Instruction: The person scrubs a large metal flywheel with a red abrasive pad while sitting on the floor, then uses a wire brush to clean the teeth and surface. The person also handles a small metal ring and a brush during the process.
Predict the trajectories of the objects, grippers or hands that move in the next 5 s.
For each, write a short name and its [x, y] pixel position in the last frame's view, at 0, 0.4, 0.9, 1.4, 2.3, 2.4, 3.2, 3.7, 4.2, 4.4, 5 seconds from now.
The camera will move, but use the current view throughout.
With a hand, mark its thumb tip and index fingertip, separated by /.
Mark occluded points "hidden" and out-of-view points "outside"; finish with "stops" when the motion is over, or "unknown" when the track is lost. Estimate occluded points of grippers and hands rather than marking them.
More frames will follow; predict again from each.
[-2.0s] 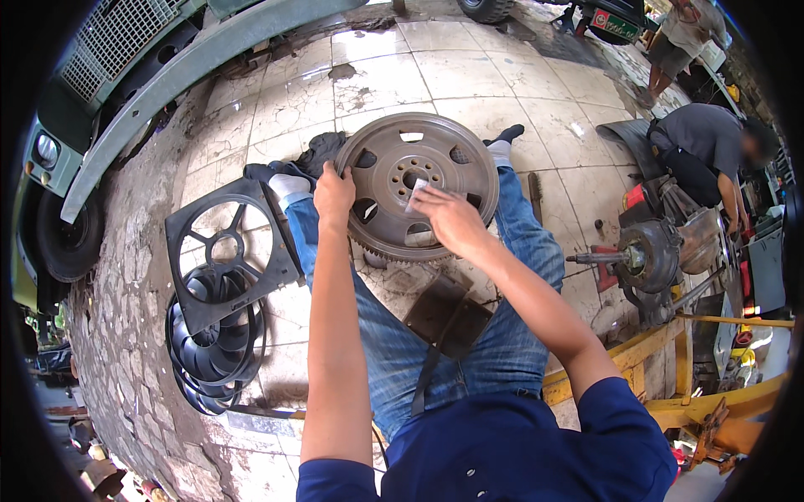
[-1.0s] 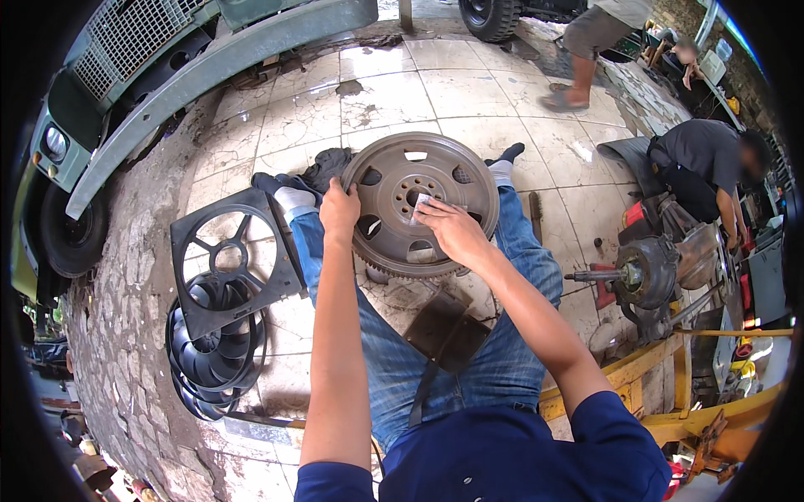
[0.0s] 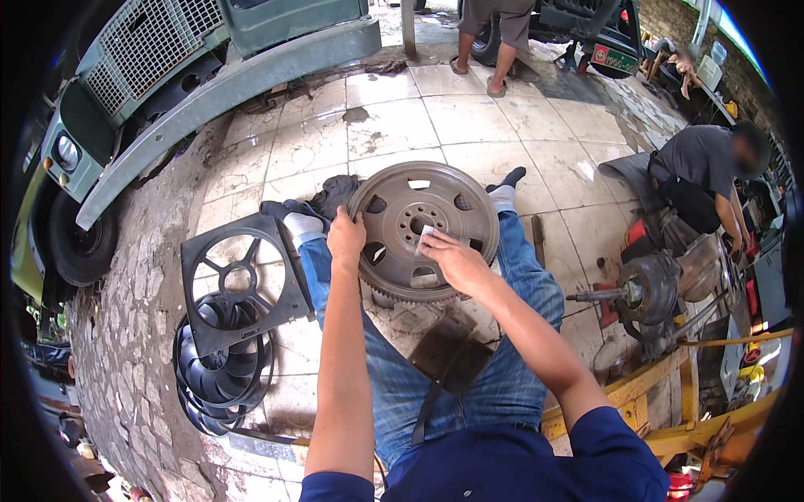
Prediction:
small red and white abrasive pad: [426, 237] [436, 228] [426, 238] [430, 235] [431, 234] [432, 230] [435, 223] [436, 219] [436, 230] [437, 221] [435, 230]
right hand: [443, 259]/[422, 247] [451, 253]/[431, 237] [445, 260]/[424, 247] [427, 268]/[425, 242] [418, 265]/[431, 233] [420, 261]/[432, 229] [423, 256]/[435, 226] [420, 252]/[435, 218] [420, 263]/[434, 230] [421, 254]/[436, 224] [417, 258]/[433, 230]

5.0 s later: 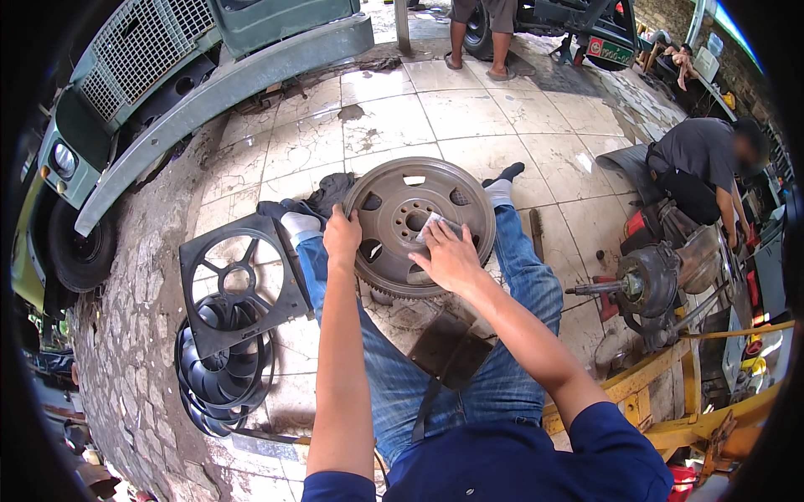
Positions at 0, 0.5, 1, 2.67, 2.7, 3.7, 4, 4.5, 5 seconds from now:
right hand: [414, 255]/[429, 226] [418, 244]/[432, 218] [414, 247]/[433, 220] [417, 257]/[432, 226] [418, 254]/[433, 223] [419, 255]/[431, 223] [421, 257]/[433, 226] [426, 252]/[433, 225] [429, 243]/[430, 224]

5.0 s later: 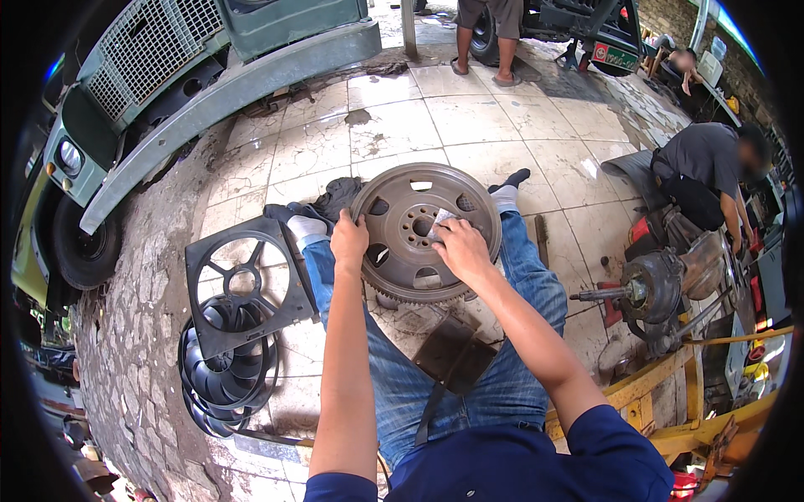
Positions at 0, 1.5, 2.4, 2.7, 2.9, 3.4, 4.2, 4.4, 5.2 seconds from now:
right hand: [435, 248]/[437, 229] [451, 248]/[439, 231] [451, 248]/[436, 227] [453, 248]/[437, 227] [451, 249]/[435, 228] [446, 253]/[434, 233] [445, 244]/[436, 225] [438, 250]/[431, 232] [434, 249]/[427, 231]

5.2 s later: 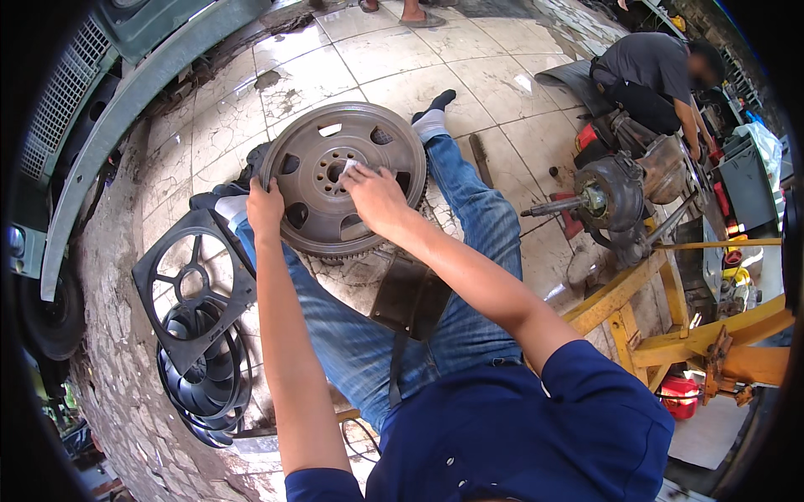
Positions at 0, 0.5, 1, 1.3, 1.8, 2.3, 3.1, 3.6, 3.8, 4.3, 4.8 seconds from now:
right hand: [357, 193]/[346, 176] [361, 185]/[342, 170] [372, 180]/[351, 168] [374, 181]/[355, 167] [373, 191]/[357, 173] [369, 185]/[354, 168] [368, 192]/[353, 176] [378, 192]/[356, 179] [374, 202]/[354, 190] stops

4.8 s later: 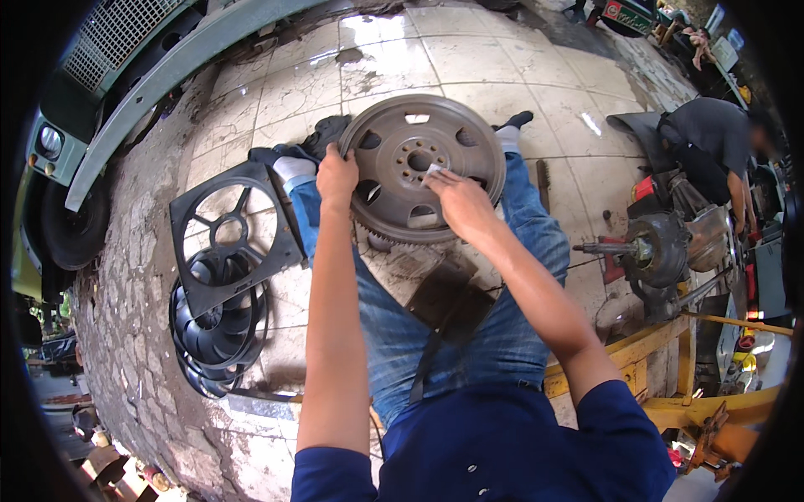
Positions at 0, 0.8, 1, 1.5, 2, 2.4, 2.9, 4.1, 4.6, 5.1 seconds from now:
right hand: [445, 196]/[430, 177] [440, 198]/[430, 178] [443, 192]/[432, 173] [450, 197]/[431, 178] [441, 194]/[424, 178] [439, 198]/[414, 171] [434, 181]/[423, 158] [444, 193]/[422, 173] stops

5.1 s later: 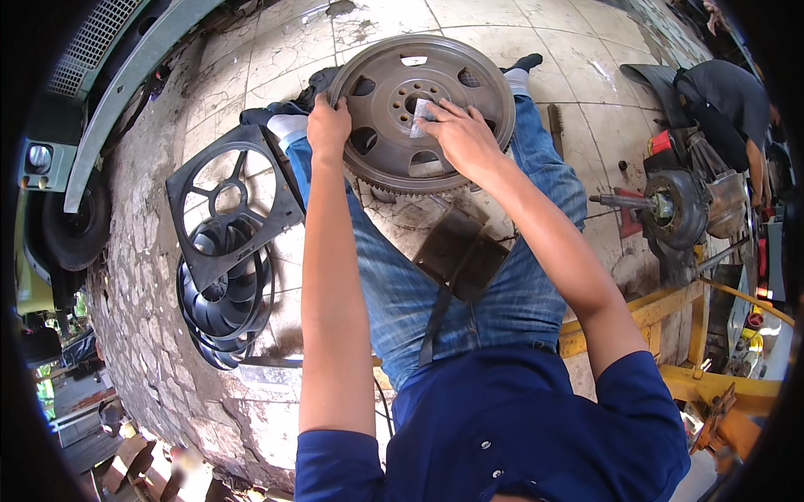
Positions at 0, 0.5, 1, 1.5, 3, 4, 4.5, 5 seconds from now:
right hand: [446, 133]/[422, 120] [449, 138]/[424, 124] [450, 137]/[425, 124] [449, 141]/[424, 127] [446, 135]/[425, 123] [450, 148]/[426, 134] [455, 135]/[433, 115] [463, 135]/[441, 119]

